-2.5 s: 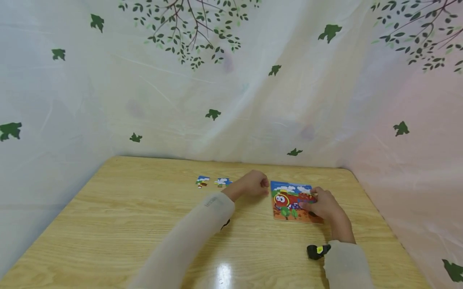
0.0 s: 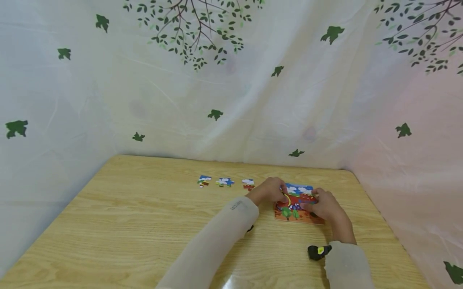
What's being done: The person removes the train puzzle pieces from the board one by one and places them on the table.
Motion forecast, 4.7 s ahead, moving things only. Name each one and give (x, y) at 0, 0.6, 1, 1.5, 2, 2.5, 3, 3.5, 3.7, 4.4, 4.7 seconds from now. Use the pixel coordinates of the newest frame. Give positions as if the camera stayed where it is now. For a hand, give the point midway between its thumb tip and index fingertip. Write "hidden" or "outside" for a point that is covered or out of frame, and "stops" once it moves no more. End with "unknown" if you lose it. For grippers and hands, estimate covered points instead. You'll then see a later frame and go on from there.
puzzle piece with train face: (285, 201) (284, 200) (282, 200) (283, 200) (284, 200) (285, 200) (276, 198) (257, 194) (246, 191) (218, 189) (209, 190)
left hand: (287, 199) (286, 197) (287, 195) (286, 196) (288, 201) (288, 199) (277, 195) (259, 190) (250, 189) (220, 186) (211, 187)

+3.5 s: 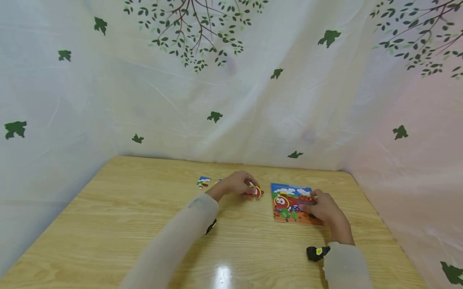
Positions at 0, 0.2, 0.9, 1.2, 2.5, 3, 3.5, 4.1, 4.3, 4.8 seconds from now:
puzzle piece with train face: (256, 193) (245, 190) (217, 188) (209, 189) (199, 196) stops
left hand: (258, 189) (249, 188) (220, 185) (211, 186) (201, 190) (221, 184) (250, 186) (278, 195) (284, 198) (291, 201)

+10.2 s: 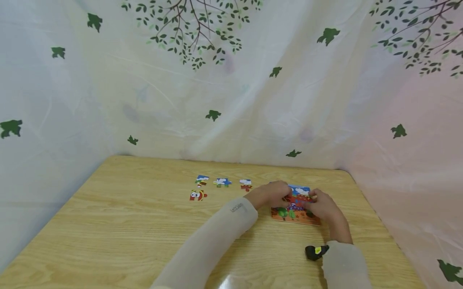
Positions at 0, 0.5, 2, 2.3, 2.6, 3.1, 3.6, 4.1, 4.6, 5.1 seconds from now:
red puzzle piece with purple wheel: (292, 202) (292, 202) (254, 196) (242, 196) (229, 195) (217, 196) (223, 199) stops
left hand: (290, 203) (290, 203) (253, 194) (239, 195) (227, 194) (216, 197) (220, 200) (232, 200) (268, 198) (290, 197)

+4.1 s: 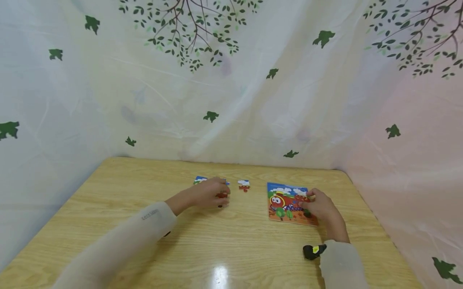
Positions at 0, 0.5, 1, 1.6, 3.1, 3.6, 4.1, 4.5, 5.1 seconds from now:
red puzzle piece with green edge: (301, 203) (301, 203) (301, 203) (302, 205) (302, 206) (302, 205) (301, 203) (294, 201) (280, 201)
left hand: (230, 200) (266, 198) (287, 197) (295, 202) (296, 205) (293, 206) (291, 204) (288, 201) (275, 197)

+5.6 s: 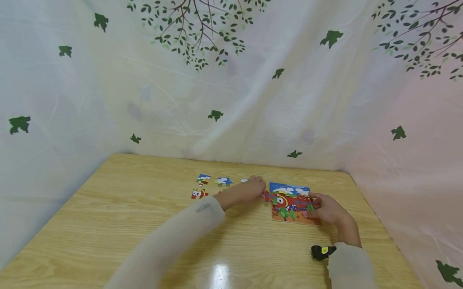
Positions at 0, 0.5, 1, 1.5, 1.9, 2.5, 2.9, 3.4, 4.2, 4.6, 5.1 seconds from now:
red puzzle piece with green edge: (270, 197) (254, 197) (245, 197) (246, 198) (246, 198) (244, 197) stops
left hand: (264, 195) (250, 195) (240, 195) (241, 196) (241, 197) (260, 199) (276, 204) (284, 211) stops

